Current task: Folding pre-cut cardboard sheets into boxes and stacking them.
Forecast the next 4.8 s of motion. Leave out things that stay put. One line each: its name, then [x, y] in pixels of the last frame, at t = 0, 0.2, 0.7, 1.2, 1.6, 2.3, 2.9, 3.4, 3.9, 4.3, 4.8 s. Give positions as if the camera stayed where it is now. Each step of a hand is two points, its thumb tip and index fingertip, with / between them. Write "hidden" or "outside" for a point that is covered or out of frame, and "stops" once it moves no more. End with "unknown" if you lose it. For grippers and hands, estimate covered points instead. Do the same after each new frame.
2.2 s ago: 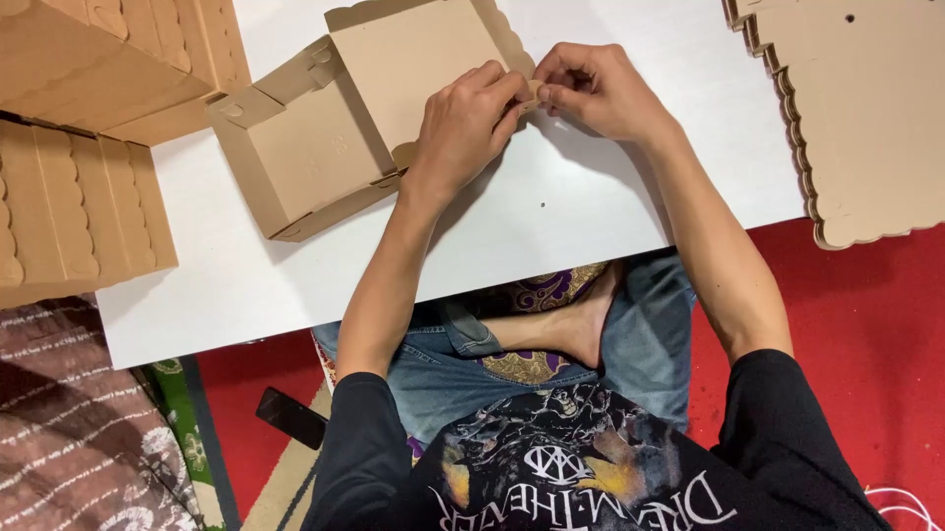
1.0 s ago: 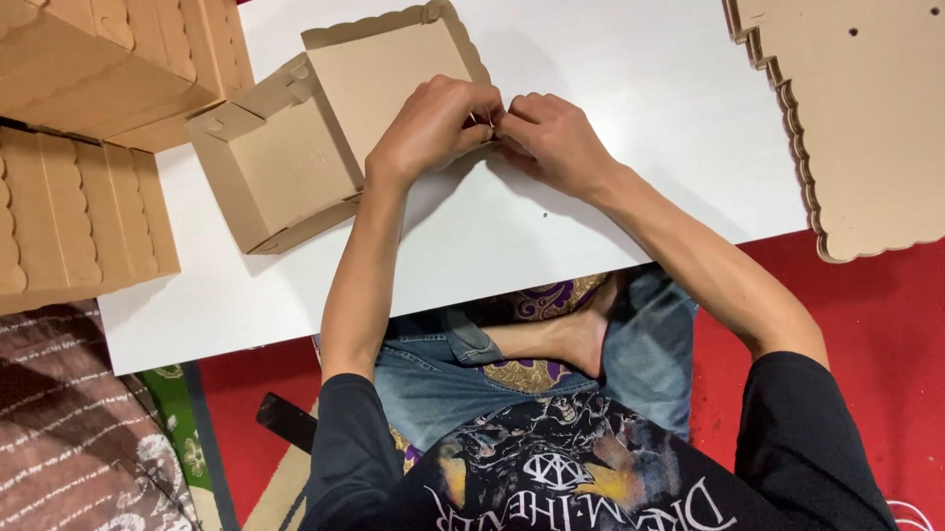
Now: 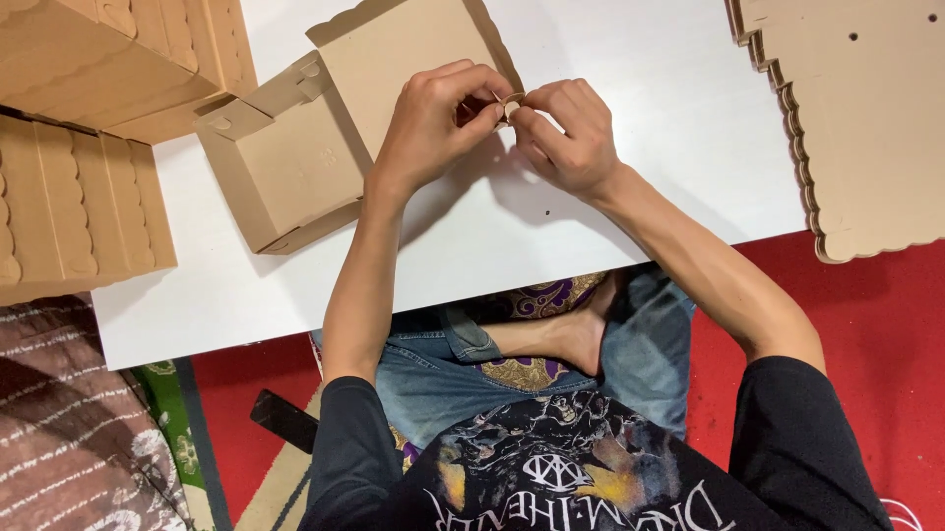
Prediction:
brown cardboard box with scalloped lid: [354, 124] [357, 125] [356, 127] [358, 130] [359, 132] [373, 121] [380, 112] stops
left hand: [491, 107]/[505, 108] [497, 106]/[507, 109] [494, 114]/[515, 103] [508, 122]/[511, 109] [507, 127]/[501, 121] [517, 125]/[513, 125] stops
right hand: [531, 108]/[521, 116] [530, 103]/[524, 113] [527, 102]/[523, 107] [514, 115]/[524, 86] [517, 119]/[527, 113] [532, 124]/[532, 119] [538, 119]/[535, 114] [534, 114]/[540, 111] [532, 129]/[527, 119] [529, 124]/[525, 119] [540, 117]/[528, 110]

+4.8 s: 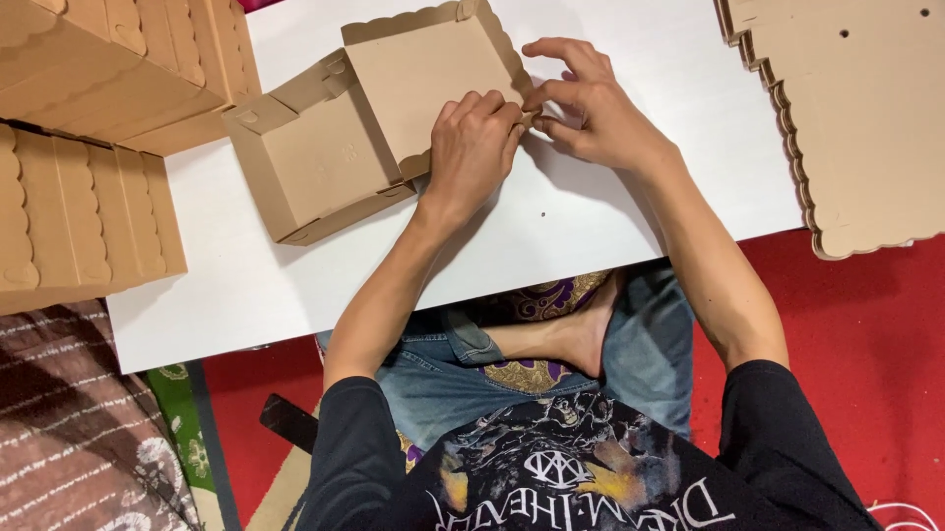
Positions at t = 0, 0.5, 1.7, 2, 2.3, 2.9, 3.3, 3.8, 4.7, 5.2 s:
brown cardboard box with scalloped lid: [378, 118] [376, 118] [399, 120] [403, 114] [447, 72] [456, 77] [453, 81] [463, 75] [477, 91] [473, 85]
left hand: [518, 123]/[514, 120] [521, 129]/[516, 129] outside [346, 19]/[333, 28] [357, 33]/[348, 33] [371, 48]/[368, 59] [360, 52]/[357, 38] [371, 77]/[362, 27] [383, 72]/[357, 43] [391, 73]/[377, 51]
right hand: [538, 121]/[526, 114] [528, 128]/[526, 123] [493, 178]/[481, 183] [498, 127]/[481, 140] outside/[506, 18] outside/[520, 34] [514, 4]/[532, 36] [543, 26]/outside [540, 36]/outside [559, 30]/outside

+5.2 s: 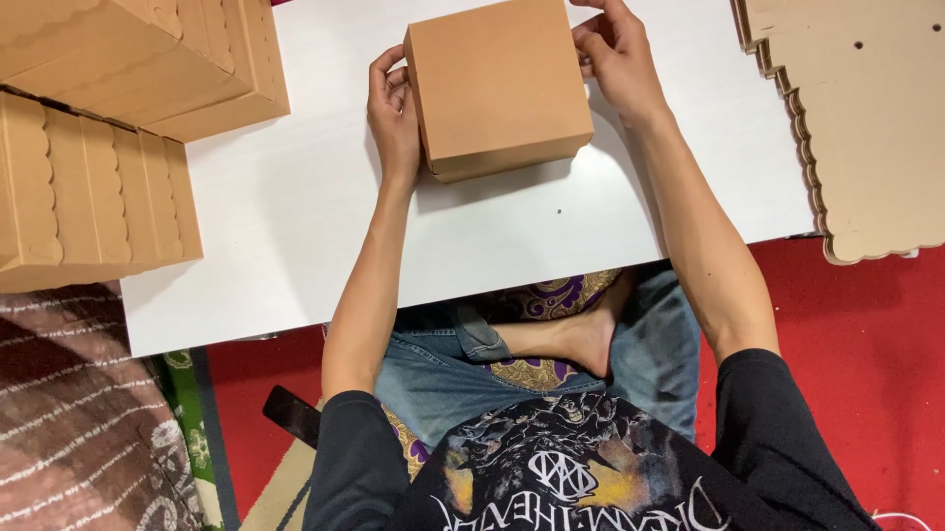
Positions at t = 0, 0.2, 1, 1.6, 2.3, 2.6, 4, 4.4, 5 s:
brown cardboard box with scalloped lid: [499, 89] [500, 88] [517, 59] [519, 55] [512, 54] [508, 58] outside outside outside
left hand: [419, 75]/[406, 53] [410, 81]/[405, 54] [452, 136]/[431, 46] [453, 132]/[432, 45] [462, 88]/[444, 29] [451, 98]/[445, 28] outside outside outside
right hand: [586, 39]/[568, 6] [585, 31]/[570, 7] [475, 153]/[457, 83] [473, 131]/[455, 84] [450, 113]/[453, 35] [502, 47]/outside outside outside outside

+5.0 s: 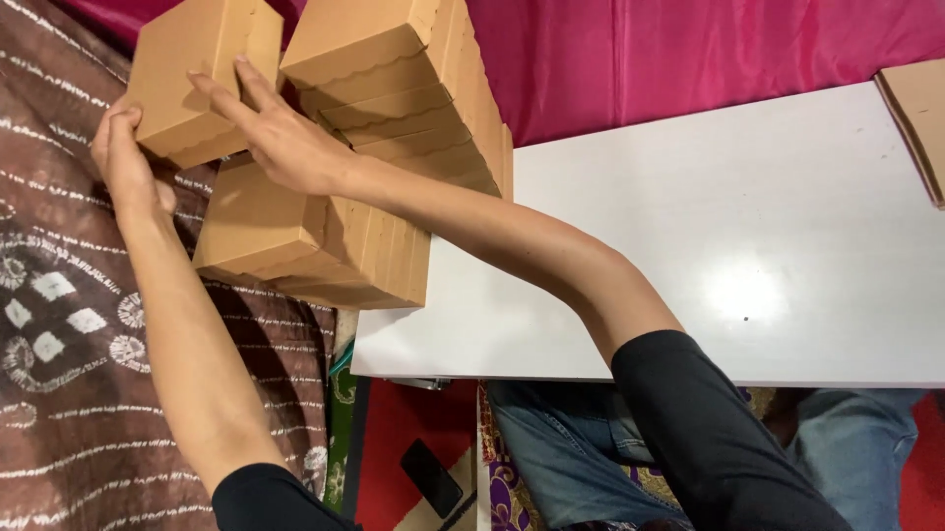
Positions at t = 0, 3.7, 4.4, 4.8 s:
flat pre-cut cardboard sheet: [918, 125] [941, 230] [681, 240] [690, 222]
left hand: [135, 114]/[141, 90] [857, 189]/[858, 194] [663, 220]/[639, 187] [599, 217]/[579, 187]

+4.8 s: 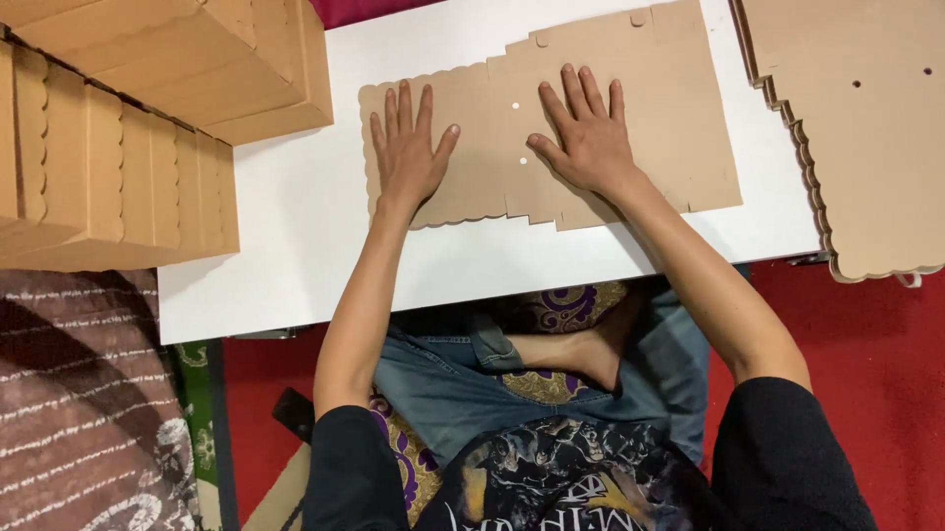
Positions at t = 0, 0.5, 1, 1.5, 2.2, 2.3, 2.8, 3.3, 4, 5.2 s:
flat pre-cut cardboard sheet: [554, 125] [555, 123] [562, 121] [582, 120] [577, 123] [577, 124] [589, 128] [586, 126] [588, 134] [588, 145]
left hand: [454, 126]/[427, 86] [430, 130]/[400, 96] [428, 132]/[395, 100] [391, 130]/[393, 91] [370, 124]/[370, 93] [366, 126]/[366, 94] [414, 135]/[418, 103] [400, 122]/[412, 102] [405, 127]/[413, 113] [396, 122]/[415, 115]
right hand: [531, 135]/[543, 84] [563, 102]/[598, 46] [523, 117]/[541, 64] [538, 116]/[556, 66] [544, 108]/[562, 62] [543, 112]/[559, 67] [506, 167]/[506, 113] [396, 175]/[402, 101] [439, 289]/[415, 217] [431, 274]/[406, 200]

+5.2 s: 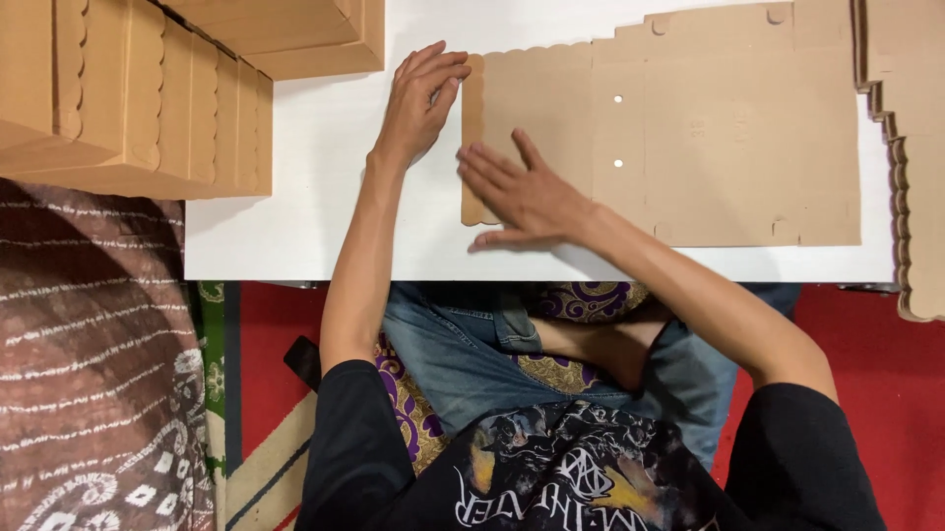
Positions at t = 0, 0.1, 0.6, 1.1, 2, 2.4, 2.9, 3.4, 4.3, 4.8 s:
flat pre-cut cardboard sheet: [660, 130] [666, 125] [680, 130] [680, 131] [667, 129] [671, 134] stops
left hand: [452, 76]/[471, 71] [455, 77]/[473, 68] [464, 171]/[487, 150] [469, 88]/[484, 66] [451, 86]/[479, 65] [454, 89]/[481, 66] [456, 180]/[488, 174] [469, 93]/[482, 71] [455, 84]/[483, 70] [458, 143]/[487, 118]
right hand: [469, 247]/[452, 164] [477, 269]/[456, 187] [481, 272]/[463, 198] [484, 276]/[464, 198] [461, 189]/[454, 103] [479, 280]/[456, 201] [476, 279]/[459, 203] [481, 280]/[460, 203] [471, 227]/[453, 145] [484, 287]/[458, 212]

